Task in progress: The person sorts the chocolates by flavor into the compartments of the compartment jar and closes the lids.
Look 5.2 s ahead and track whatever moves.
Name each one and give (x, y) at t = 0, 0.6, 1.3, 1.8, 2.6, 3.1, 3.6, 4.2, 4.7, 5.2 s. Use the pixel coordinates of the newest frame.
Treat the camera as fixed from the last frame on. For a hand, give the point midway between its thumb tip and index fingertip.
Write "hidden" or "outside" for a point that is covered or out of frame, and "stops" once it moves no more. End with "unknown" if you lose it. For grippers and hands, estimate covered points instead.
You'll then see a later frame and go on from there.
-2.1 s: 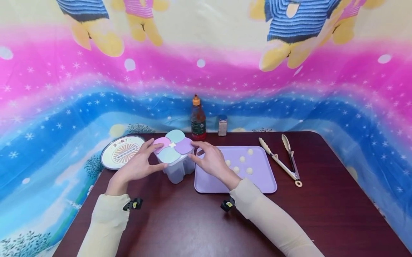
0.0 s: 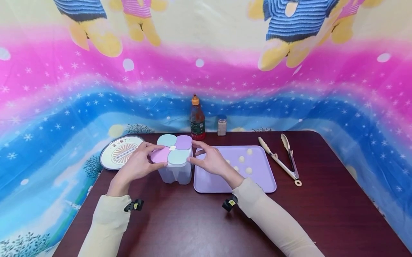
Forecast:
right hand: (191, 150) (189, 154) (188, 156) (187, 157) (187, 157) (186, 156) (188, 155) (201, 152) (214, 149) (232, 146)

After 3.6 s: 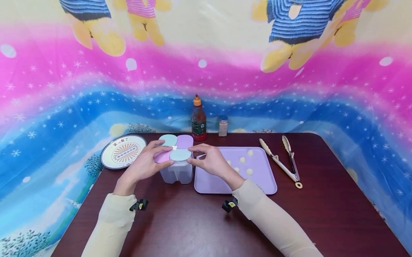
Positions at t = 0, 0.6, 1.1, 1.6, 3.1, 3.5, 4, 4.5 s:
right hand: (189, 155) (203, 152) (215, 150) (234, 146) (282, 154) (287, 158) (289, 165) (290, 166)

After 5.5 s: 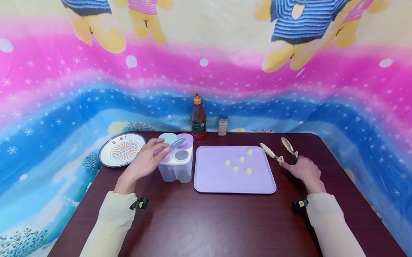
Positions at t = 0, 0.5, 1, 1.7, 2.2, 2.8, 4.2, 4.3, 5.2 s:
metal tongs with cream tips: (288, 158) (289, 158) (287, 154) (276, 159) (272, 162) (271, 162) (243, 155) (240, 155) (220, 157)
round white chocolate: (250, 152) (250, 152) (250, 152) (250, 152) (250, 152) (249, 151) (219, 145) (217, 145) (194, 148)
right hand: (292, 163) (294, 161) (291, 158) (281, 162) (278, 164) (277, 164) (253, 159) (251, 159) (229, 161)

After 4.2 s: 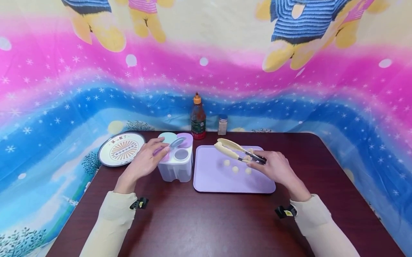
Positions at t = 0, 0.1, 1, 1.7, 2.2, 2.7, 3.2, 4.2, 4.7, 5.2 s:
metal tongs with cream tips: (243, 154) (240, 154) (219, 156) (208, 158) (207, 158) (218, 155) (234, 155) (246, 165) stops
round white chocolate: (219, 144) (217, 144) (194, 147) (182, 150) (184, 176) stops
right hand: (252, 159) (250, 159) (229, 160) (218, 162) (217, 162) (227, 160) (242, 160) (253, 169) stops

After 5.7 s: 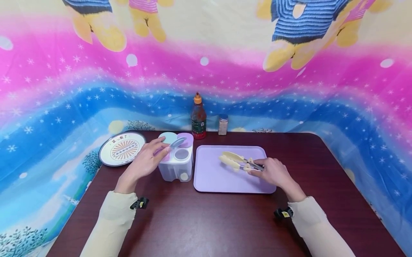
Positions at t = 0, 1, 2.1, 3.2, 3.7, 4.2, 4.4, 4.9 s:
metal tongs with cream tips: (245, 164) (227, 155) (208, 157) (227, 153) (244, 152) (255, 156) (257, 157) (260, 163)
round white chocolate: (224, 157) (204, 147) (183, 151) (185, 171) stops
right hand: (253, 167) (237, 161) (217, 161) (235, 157) (252, 156) (263, 160) (265, 162) (269, 166)

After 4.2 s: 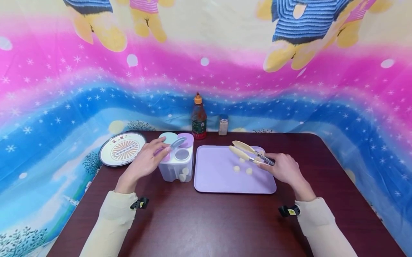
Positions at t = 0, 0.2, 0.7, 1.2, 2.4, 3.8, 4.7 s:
metal tongs with cream tips: (256, 156) (257, 158) (260, 163) (261, 164) (251, 157) (212, 156) (213, 156)
round white chocolate: (242, 160) (242, 160) (242, 160) (242, 158) (228, 148) (186, 147) (188, 173)
right hand: (264, 161) (266, 162) (269, 166) (270, 168) (259, 163) (222, 161) (222, 160)

